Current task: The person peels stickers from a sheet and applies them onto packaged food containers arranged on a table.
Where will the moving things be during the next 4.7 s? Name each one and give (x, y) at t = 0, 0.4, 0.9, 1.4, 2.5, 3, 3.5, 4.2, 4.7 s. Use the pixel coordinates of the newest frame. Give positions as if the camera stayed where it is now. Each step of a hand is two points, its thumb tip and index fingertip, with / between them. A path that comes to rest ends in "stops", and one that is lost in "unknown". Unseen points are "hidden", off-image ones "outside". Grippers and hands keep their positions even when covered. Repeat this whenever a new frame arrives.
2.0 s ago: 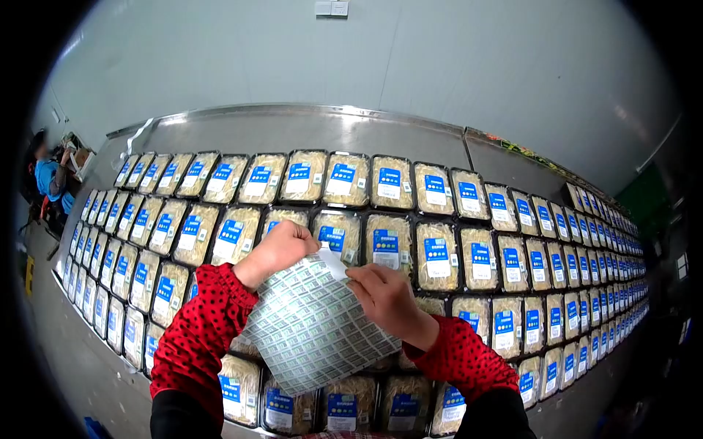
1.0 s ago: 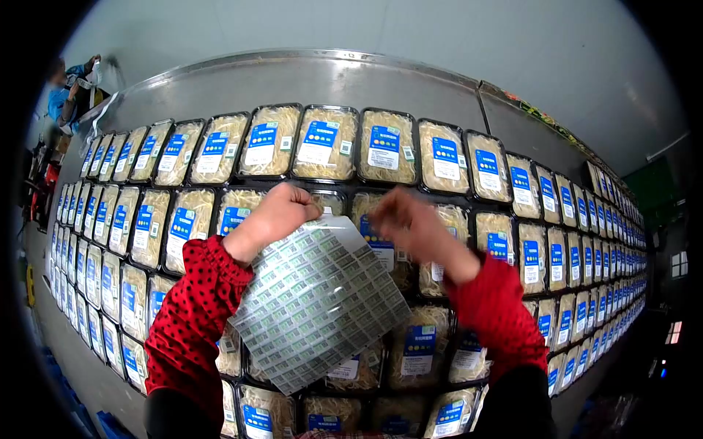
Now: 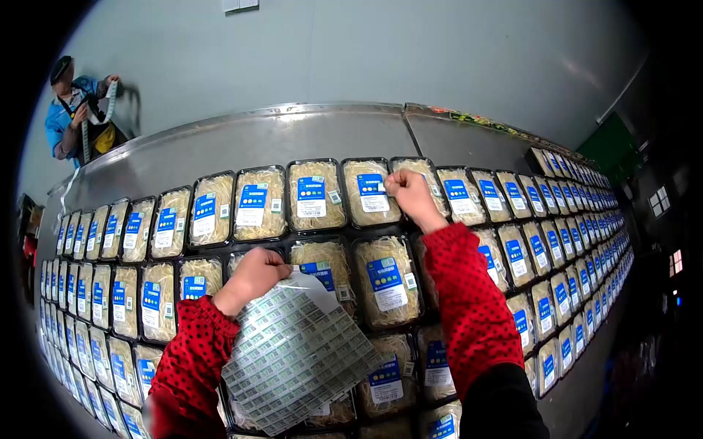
sheet of green stickers: (297, 353) (296, 348) (296, 339) (300, 363) (343, 369) (338, 359) (320, 378) hidden hidden
left hand: (288, 270)/(284, 271) (291, 267)/(287, 271) (287, 257)/(284, 263) (288, 278)/(278, 280) (314, 288)/(303, 290) (325, 285)/(316, 287) (280, 296)/(280, 297) outside outside
right hand: (388, 184)/(388, 184) (383, 167)/(386, 169) (361, 199)/(366, 189) (349, 341)/(343, 322) (397, 324)/(395, 311) (423, 170)/(424, 173) (383, 367)/(390, 357) outside outside

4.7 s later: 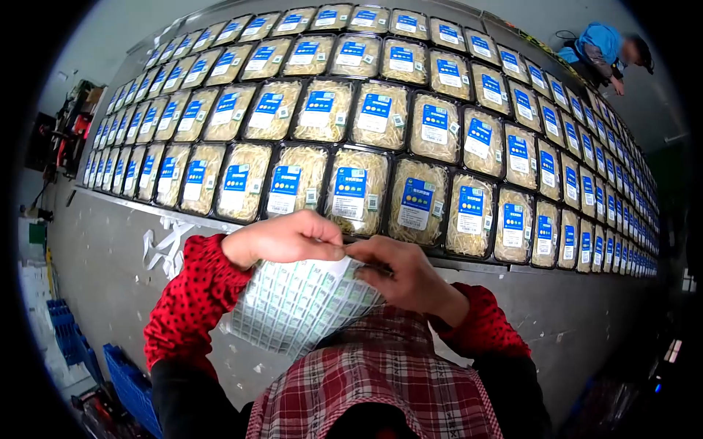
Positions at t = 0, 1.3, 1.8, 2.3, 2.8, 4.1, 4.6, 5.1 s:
sheet of green stickers: (302, 302) (542, 255) (573, 252) (584, 286) (593, 286) (594, 285) (601, 282) (603, 277)
small green sticker: hidden (584, 228) (580, 228) (615, 241) (615, 241) hidden hidden hidden
small green sticker: hidden hidden hidden hidden hidden hidden (598, 237) (620, 242)
left hand: (342, 258)/(334, 263) (554, 241)/(546, 239) (580, 240)/(575, 239) (591, 262)/(585, 262) (601, 271)/(595, 269) (604, 265)/(597, 262) (607, 263)/(602, 261) (606, 257)/(601, 256)
right hand: (361, 275)/(352, 251) (584, 230)/(584, 229) (576, 227)/(579, 226) (601, 274)/(604, 265) (603, 283)/(605, 277) (605, 242)/(603, 242) (592, 235)/(590, 234) (615, 264)/(616, 256)

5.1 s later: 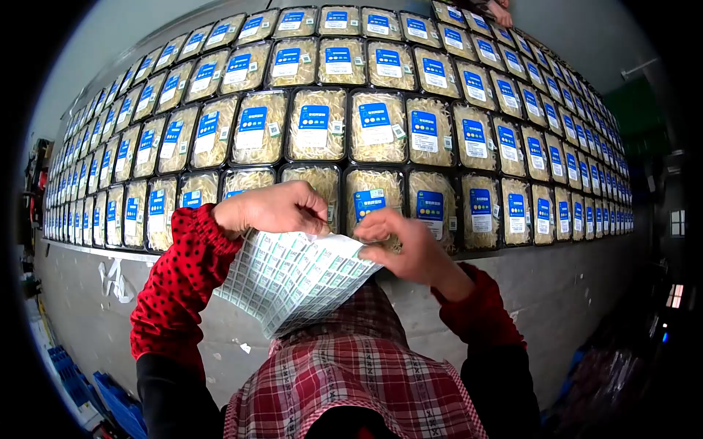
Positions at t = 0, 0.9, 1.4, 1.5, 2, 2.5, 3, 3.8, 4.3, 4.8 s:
sheet of green stickers: (294, 277) (353, 250) (359, 240) (363, 242) (386, 233) (430, 204) (449, 200) (491, 191) (513, 183) (522, 190)
small green sticker: (377, 193) (440, 196) (439, 196) (439, 196) (439, 196) hidden hidden hidden hidden hidden
left hand: (324, 235)/(319, 233) (380, 212)/(374, 212) (392, 205)/(384, 203) (394, 206)/(386, 204) (420, 194)/(411, 193) (451, 170)/(442, 170) (465, 167)/(455, 166) (499, 157)/(491, 158) (513, 155)/(503, 156) (527, 160)/(518, 160)
right hand: (366, 246)/(365, 228) (444, 194)/(446, 195) (431, 237)/(433, 228) (435, 236)/(436, 226) (498, 197)/(500, 196) (499, 181)/(506, 175) (501, 216)/(506, 203) (534, 194)/(539, 188) (549, 201)/(551, 193) (558, 198)/(558, 197)

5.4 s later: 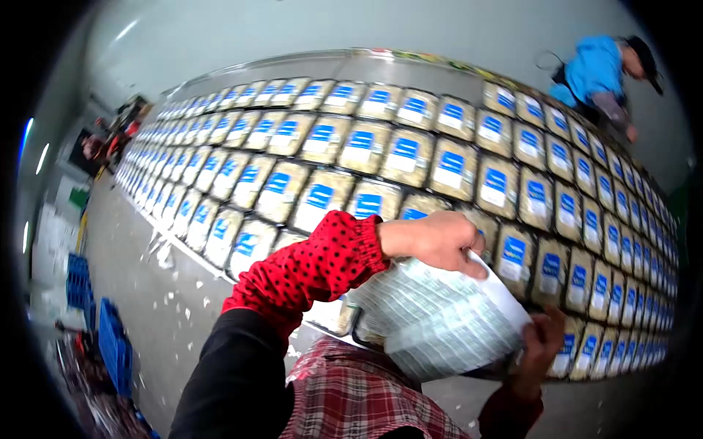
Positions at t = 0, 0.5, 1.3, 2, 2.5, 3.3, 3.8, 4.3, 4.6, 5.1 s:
sheet of green stickers: (442, 316) (328, 292) (191, 248) (176, 229) (165, 227) (185, 220) (193, 220) (194, 224) (204, 227) (210, 228)
left hand: (474, 272)/(465, 256) (265, 238)/(269, 245) (148, 207)/(152, 207) (146, 202)/(151, 200) (140, 197)/(142, 196) (175, 186)/(176, 190) (175, 184)/(177, 187) (174, 189)/(170, 194) (180, 191)/(182, 190) (190, 187)/(189, 190)
right hand: (526, 327)/(533, 324) (447, 281)/(451, 265) (264, 208)/(269, 200) (222, 226)/(229, 225) (208, 245)/(219, 239) (214, 207)/(211, 203) (271, 175)/(275, 177) (315, 184)/(322, 186) (311, 187)/(319, 182) (367, 196)/(375, 183)

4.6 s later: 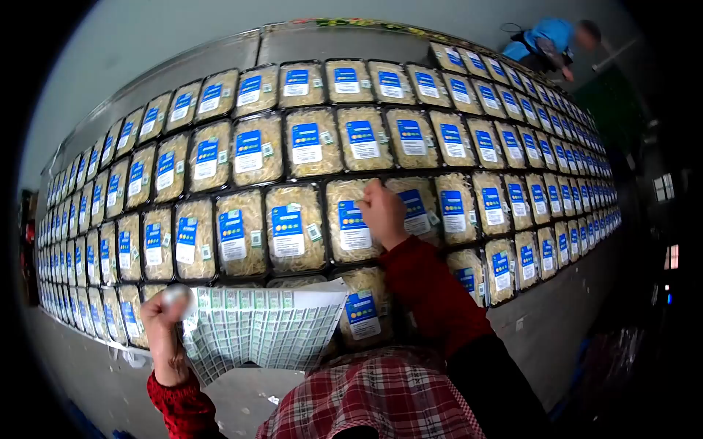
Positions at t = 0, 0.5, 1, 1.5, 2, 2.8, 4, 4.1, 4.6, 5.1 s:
sheet of green stickers: (261, 326) (299, 324) (363, 309) (419, 271) (511, 277) (501, 245) (493, 252) (502, 249) (527, 233) (537, 215)
left hand: (182, 299)/(182, 295) (220, 287)/(219, 293) (257, 271)/(253, 270) (368, 231)/(367, 228) (495, 244)/(490, 241) (465, 190)/(462, 207) (471, 210)/(463, 203) (483, 207)/(474, 202) (515, 193)/(514, 196) (520, 185)/(518, 187)
right hand: (360, 201)/(369, 192) (419, 190)/(420, 174) (469, 191)/(469, 175) (470, 240)/(466, 208) (520, 253)/(520, 237) (516, 224)/(519, 216) (543, 182)/(547, 177) (545, 184)/(547, 176) (559, 185)/(560, 174) (550, 177)/(548, 168)

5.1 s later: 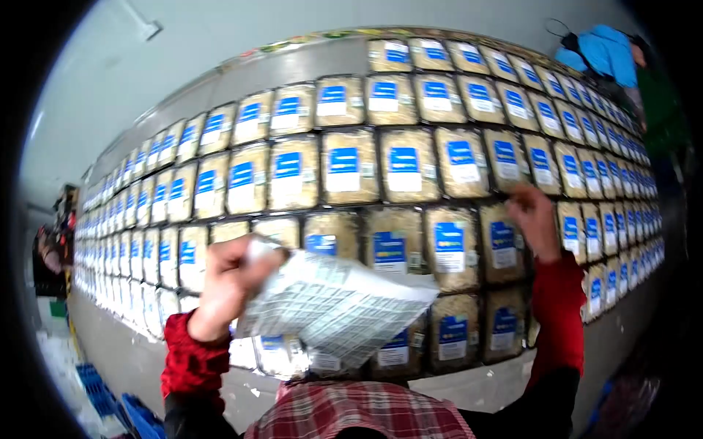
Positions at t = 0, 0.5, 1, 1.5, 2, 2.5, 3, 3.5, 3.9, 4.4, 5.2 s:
sheet of green stickers: (335, 305) (234, 345) (164, 338) (159, 312) (145, 308) (146, 304) (147, 303) (150, 299) (158, 294) (147, 288) (205, 308)
left hand: (274, 259)/(276, 261) (187, 307)/(183, 304) (143, 287)/(147, 296) (129, 277)/(134, 287) (126, 286)/(129, 293) (127, 282)/(130, 288) (126, 280)/(128, 287) (129, 274)/(132, 278) (137, 265)/(140, 270) (146, 264)/(143, 255) (160, 276)/(158, 265)
right hand: (507, 214)/(509, 196) (260, 308)/(252, 282) (150, 287)/(145, 281) (167, 205)/(174, 205) (176, 178)/(183, 179) (207, 168)/(213, 163) (224, 160)/(234, 148) (248, 163)/(247, 147) (295, 150)/(300, 135) (139, 250)/(140, 237) (346, 145)/(354, 146)

